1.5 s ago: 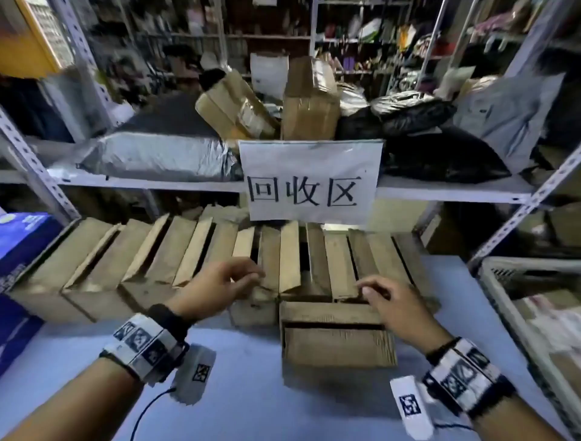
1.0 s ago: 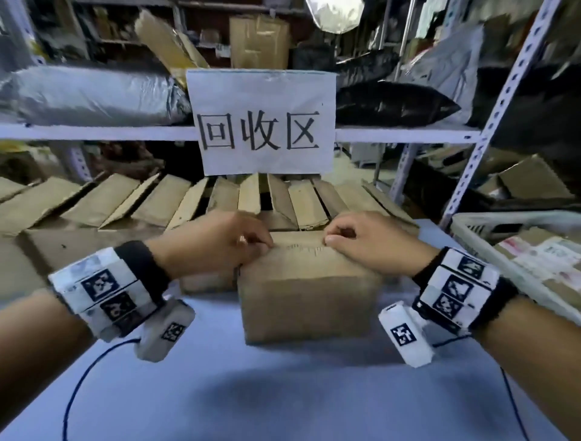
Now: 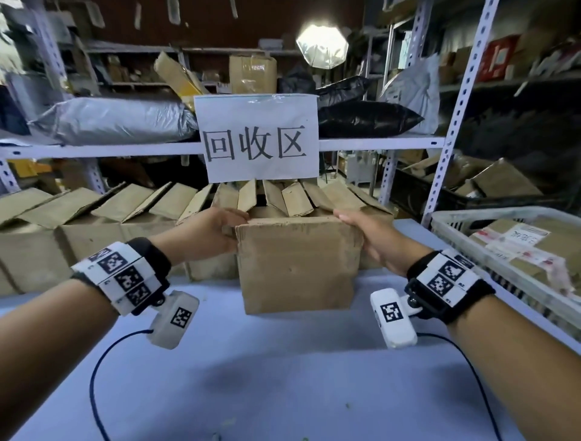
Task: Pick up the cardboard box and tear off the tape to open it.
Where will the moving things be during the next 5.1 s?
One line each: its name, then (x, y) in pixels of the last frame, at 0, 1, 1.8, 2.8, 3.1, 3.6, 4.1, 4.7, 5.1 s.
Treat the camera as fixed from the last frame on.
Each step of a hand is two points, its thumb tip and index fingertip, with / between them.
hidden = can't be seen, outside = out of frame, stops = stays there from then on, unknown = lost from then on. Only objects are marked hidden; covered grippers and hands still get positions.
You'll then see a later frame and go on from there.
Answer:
brown cardboard box: (298, 264) (297, 252) (301, 256) (298, 259) (287, 267) (285, 267) (287, 272) (281, 192) (292, 200)
left hand: (244, 251)/(255, 240) (258, 247)/(261, 215) (255, 235)/(264, 219) (233, 253)/(258, 235) (245, 252)/(240, 220) (240, 244)/(233, 205) (251, 277)/(225, 192) (239, 207)/(185, 164) (255, 247)/(232, 213)
right hand: (338, 216)/(323, 229) (318, 241)/(302, 224) (334, 214)/(319, 204) (338, 211)/(322, 199) (329, 197)/(320, 201) (317, 249)/(317, 206) (315, 268)/(320, 210) (333, 213)/(358, 172) (334, 193)/(311, 207)

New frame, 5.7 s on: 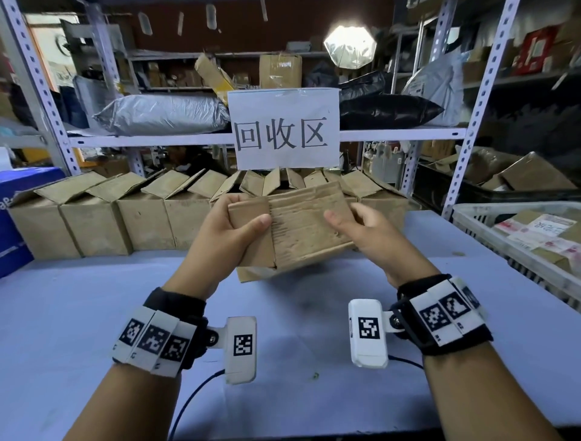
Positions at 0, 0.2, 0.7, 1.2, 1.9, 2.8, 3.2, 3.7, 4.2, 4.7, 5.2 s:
brown cardboard box: (295, 230) (293, 229) (294, 231) (292, 231) (290, 237) (290, 236) (287, 234) (281, 231) (282, 212) (292, 210) (299, 216)
strip of clear packing tape: hidden hidden hidden hidden hidden hidden hidden (339, 228) (345, 193) (341, 184) (322, 170)
left hand: (267, 217)/(254, 207) (263, 208)/(254, 200) (258, 209)/(242, 202) (248, 219)/(254, 222) (270, 231)/(267, 222) (270, 228)/(267, 220) (267, 226)/(262, 217) (250, 224)/(246, 215) (249, 212)/(251, 206) (254, 214)/(260, 214) (289, 173)/(262, 144)
right hand: (324, 212)/(324, 212) (312, 224)/(325, 200) (321, 223)/(338, 195) (327, 215)/(338, 196) (301, 223)/(332, 200) (312, 211)/(338, 199) (306, 205)/(328, 202) (339, 207)/(322, 208) (361, 179)/(343, 187) (356, 169)/(344, 178) (328, 146)/(315, 156)

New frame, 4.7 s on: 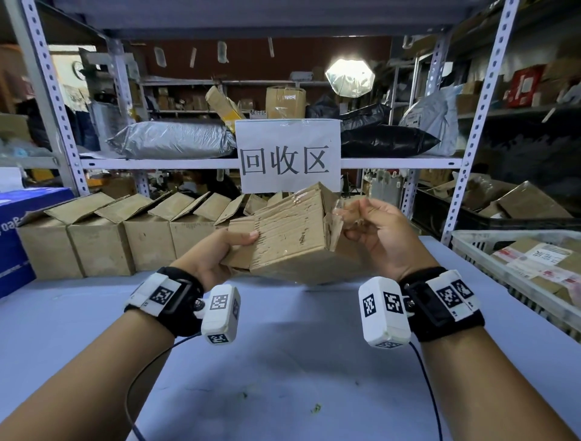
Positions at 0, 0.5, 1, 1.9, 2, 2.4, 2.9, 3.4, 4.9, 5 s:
brown cardboard box: (295, 236) (302, 243) (302, 249) (303, 247) (304, 248) (304, 249) (304, 247) (307, 246) (303, 252) (304, 253)
strip of clear packing tape: (343, 214) (326, 200) (314, 210) (307, 218) (307, 217) (301, 215) (317, 213) (310, 212) stops
left hand: (259, 239)/(264, 239) (294, 203)/(268, 173) (291, 236)/(290, 189) (305, 266)/(293, 189) (304, 266)/(291, 192) (303, 261)/(289, 193) (307, 259)/(290, 192) (311, 259)/(294, 191) (298, 265)/(277, 197) (300, 264)/(278, 196)
right hand: (357, 199)/(346, 208) (331, 177)/(319, 187) (318, 187)/(307, 199) (303, 215)/(311, 217) (305, 210)/(308, 216) (298, 217)/(302, 215) (325, 205)/(323, 200) (304, 208)/(319, 215) (320, 196)/(330, 216) (312, 198)/(330, 224)

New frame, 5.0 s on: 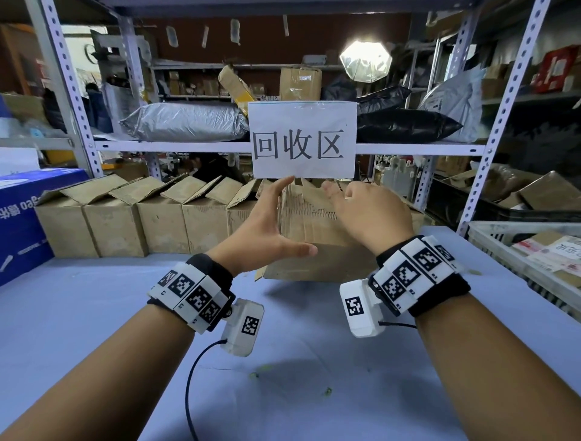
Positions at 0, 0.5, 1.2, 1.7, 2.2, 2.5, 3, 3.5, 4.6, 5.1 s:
strip of clear packing tape: (322, 195) (333, 207) (347, 218) (349, 221) (330, 218) (345, 217) (345, 222) (351, 218) (357, 219) (345, 212)
left hand: (314, 248)/(292, 179) (315, 255)/(292, 183) (317, 262)/(296, 187) (310, 264)/(298, 194) (297, 267)/(290, 199) (302, 270)/(297, 198) (305, 274)/(301, 199) (297, 271)/(289, 200) (297, 276)/(294, 206) (294, 278)/(289, 209)
right hand: (328, 181)/(345, 209) (332, 200)/(343, 198) (340, 201)/(349, 221) (353, 203)/(349, 215) (326, 219)/(335, 222) (348, 208)/(352, 225) (344, 210)/(362, 238) (376, 224)/(365, 206) (358, 212)/(371, 210) (344, 202)/(357, 223)

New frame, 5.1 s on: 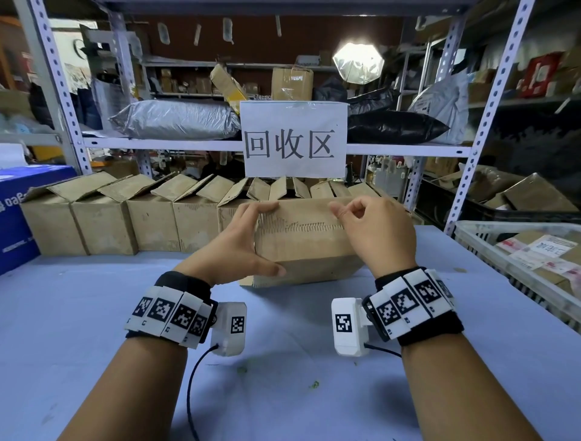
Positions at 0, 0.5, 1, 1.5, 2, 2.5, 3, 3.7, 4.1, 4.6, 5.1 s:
brown cardboard box: (307, 243) (316, 239) (316, 239) (314, 239) (313, 239) (301, 241) (288, 243) (295, 239) (296, 238) (302, 240) (304, 238)
strip of clear packing tape: (334, 210) (352, 219) (365, 218) (364, 216) (369, 221) (359, 221) (348, 226) (351, 226) (351, 230) (359, 231) (380, 253)
left hand: (283, 274)/(279, 206) (290, 271)/(295, 202) (286, 267)/(289, 200) (282, 270)/(288, 204) (279, 268)/(283, 204) (265, 273)/(273, 206) (299, 271)/(306, 195) (299, 264)/(301, 191) (299, 264)/(303, 189) stops
right hand: (333, 200)/(346, 221) (351, 211)/(355, 222) (371, 210)/(372, 223) (363, 207)/(367, 223) (383, 206)/(375, 228) (359, 212)/(356, 227) (360, 204)/(338, 225) (358, 213)/(346, 214) (358, 216)/(349, 218) (356, 217)/(354, 225) (383, 236)/(379, 239)

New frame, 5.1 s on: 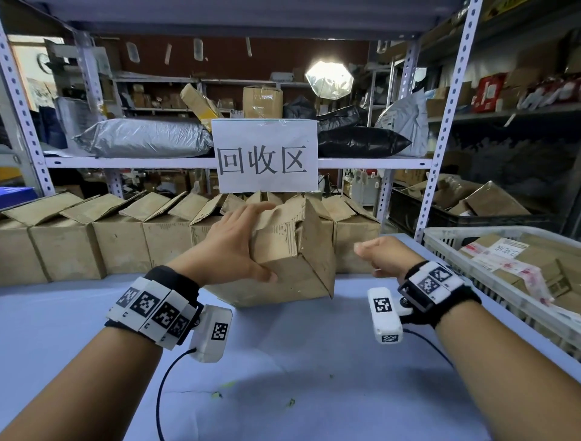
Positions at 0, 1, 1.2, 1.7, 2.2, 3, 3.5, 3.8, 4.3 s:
brown cardboard box: (275, 255) (283, 261) (283, 262) (283, 262) (279, 255) (267, 217) (283, 205) (287, 207) (288, 205)
strip of clear packing tape: (351, 264) (383, 293) hidden hidden hidden (380, 296) hidden hidden hidden
left hand: (274, 281)/(277, 206) (282, 289)/(290, 213) (282, 289)/(289, 215) (283, 291)/(291, 215) (284, 284)/(284, 209) (193, 194)/(180, 186) (226, 227)/(230, 200) (208, 212)/(222, 208) (225, 239)/(220, 190)
right hand: (354, 247)/(350, 251) (386, 286)/(389, 282) (365, 257)/(380, 260) (387, 292)/(390, 288) (333, 206)/(333, 218) (304, 256)/(333, 175) (343, 196)/(345, 167) (347, 205)/(343, 173) (326, 248)/(337, 191)

